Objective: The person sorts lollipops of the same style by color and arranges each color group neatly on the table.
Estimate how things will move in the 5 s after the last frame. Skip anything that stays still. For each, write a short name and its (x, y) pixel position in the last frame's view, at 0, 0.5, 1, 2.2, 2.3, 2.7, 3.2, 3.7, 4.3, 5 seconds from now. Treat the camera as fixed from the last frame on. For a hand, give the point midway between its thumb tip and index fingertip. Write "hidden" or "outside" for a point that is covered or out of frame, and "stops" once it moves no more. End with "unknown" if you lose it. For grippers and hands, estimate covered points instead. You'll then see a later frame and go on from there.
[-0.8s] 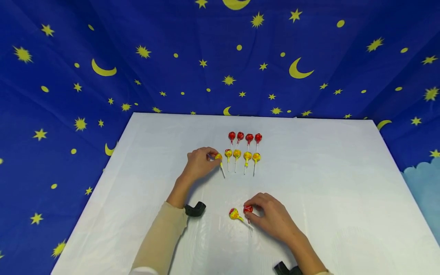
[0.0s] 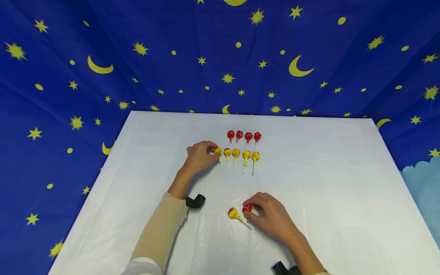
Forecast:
left hand: (217, 152) (219, 152) (218, 151) (218, 178) (219, 183) (225, 198) (231, 210) (230, 212) (233, 214) (233, 214)

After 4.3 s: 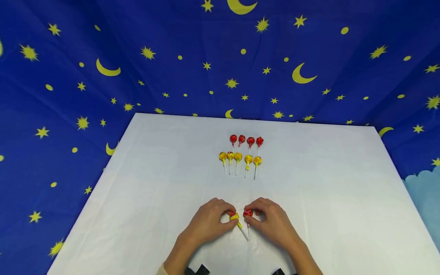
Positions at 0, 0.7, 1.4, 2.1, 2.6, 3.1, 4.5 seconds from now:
red lollipop: (248, 214) (249, 213) (257, 199) (265, 177) (269, 165) (270, 156) (268, 144)
right hand: (243, 215) (245, 213) (253, 199) (262, 176) (267, 164) (268, 155) (265, 143)

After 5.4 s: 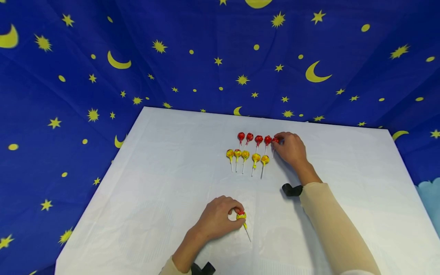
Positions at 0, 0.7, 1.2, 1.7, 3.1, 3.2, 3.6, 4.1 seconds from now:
yellow lollipop with red top: (242, 217) (241, 216) (237, 204) (234, 195) (220, 163) (220, 162) (221, 156) (221, 155)
left hand: (242, 217) (241, 216) (236, 204) (233, 194) (220, 162) (220, 161) (220, 155) (221, 153)

